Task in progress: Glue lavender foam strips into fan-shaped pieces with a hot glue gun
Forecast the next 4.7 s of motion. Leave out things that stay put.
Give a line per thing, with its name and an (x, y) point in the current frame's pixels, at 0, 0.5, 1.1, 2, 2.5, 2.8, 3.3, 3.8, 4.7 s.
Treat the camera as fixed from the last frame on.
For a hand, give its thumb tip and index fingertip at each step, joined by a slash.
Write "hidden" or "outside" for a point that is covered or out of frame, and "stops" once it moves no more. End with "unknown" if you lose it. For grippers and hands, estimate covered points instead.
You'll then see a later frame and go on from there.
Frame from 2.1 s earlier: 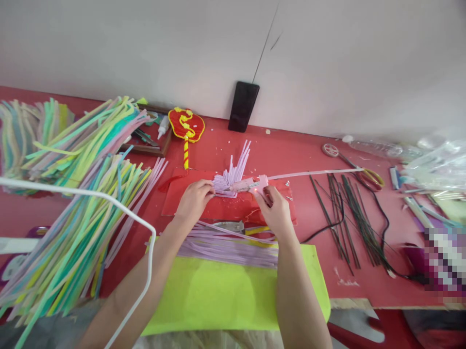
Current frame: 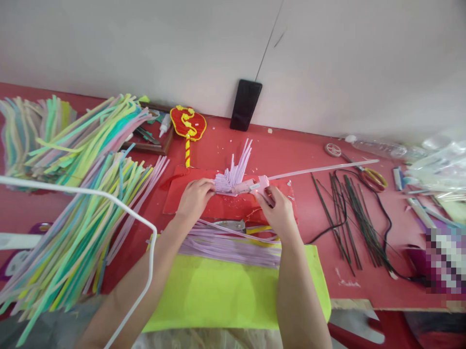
pink hot glue gun: (256, 186) (260, 187) (256, 187) (259, 188) (261, 188) (263, 188) (265, 188) (266, 188) (269, 188)
right hand: (257, 194)/(261, 195) (252, 200)/(264, 193) (254, 202)/(259, 195) (258, 204)/(261, 198) (262, 204)/(265, 199) (262, 205)/(267, 200) (265, 205)/(270, 202) (267, 206)/(271, 202) (269, 205)/(273, 200)

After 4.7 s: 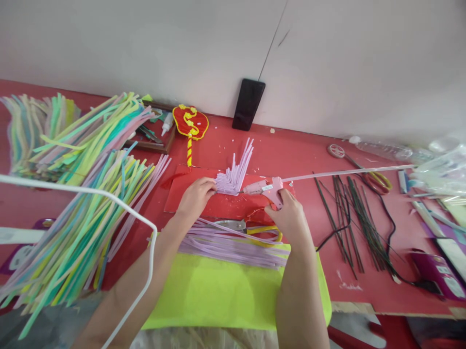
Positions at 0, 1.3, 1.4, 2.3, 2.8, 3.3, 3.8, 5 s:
pink hot glue gun: (271, 188) (243, 187) (243, 187) (242, 188) (246, 188) (249, 188) (253, 188) (266, 183)
right hand: (271, 206)/(274, 201) (243, 201)/(247, 198) (243, 201)/(247, 198) (243, 203)/(246, 199) (247, 204)/(250, 199) (251, 205)/(253, 200) (253, 204)/(256, 200) (258, 196)/(272, 201)

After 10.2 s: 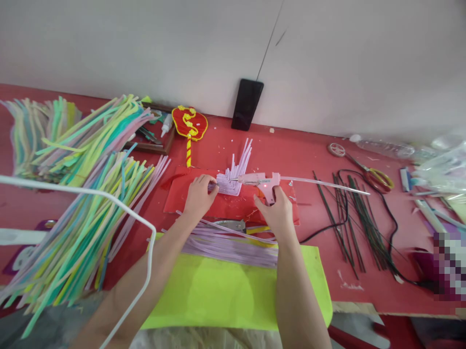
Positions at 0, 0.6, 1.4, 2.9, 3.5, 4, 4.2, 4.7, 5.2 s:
pink hot glue gun: (264, 182) (264, 182) (264, 182) (264, 183) (264, 182) (290, 179) (281, 182) stops
left hand: (215, 187)/(216, 185) (217, 188)/(216, 185) (217, 194)/(220, 190) (216, 192)/(220, 188) (212, 188)/(214, 185) (208, 181)/(210, 181) (207, 180)/(209, 180) (213, 190)/(215, 187) (214, 191)/(217, 188)
right hand: (257, 196)/(269, 199) (257, 196)/(269, 199) (257, 196)/(269, 199) (257, 196)/(269, 199) (254, 193)/(268, 199) (288, 185)/(288, 198) (285, 189)/(288, 190) (239, 197)/(233, 194) (236, 198)/(229, 191)

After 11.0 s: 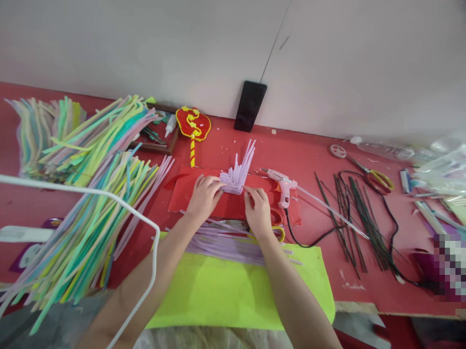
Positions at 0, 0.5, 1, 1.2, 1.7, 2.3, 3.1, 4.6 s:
pink hot glue gun: (284, 183) (284, 183) (284, 183) (284, 183) (284, 183) (287, 182) (294, 179) (294, 179)
left hand: (220, 190)/(226, 187) (227, 197)/(235, 190) (231, 200)/(238, 191) (231, 200)/(238, 192) (230, 200)/(238, 192) (230, 199)/(237, 189) (226, 193)/(232, 184) (225, 194)/(230, 187)
right hand: (248, 195)/(241, 188) (246, 196)/(240, 190) (249, 197)/(242, 189) (249, 197)/(242, 188) (258, 195)/(252, 187) (286, 191)/(291, 194) (293, 189)/(295, 193) (257, 186)/(248, 192)

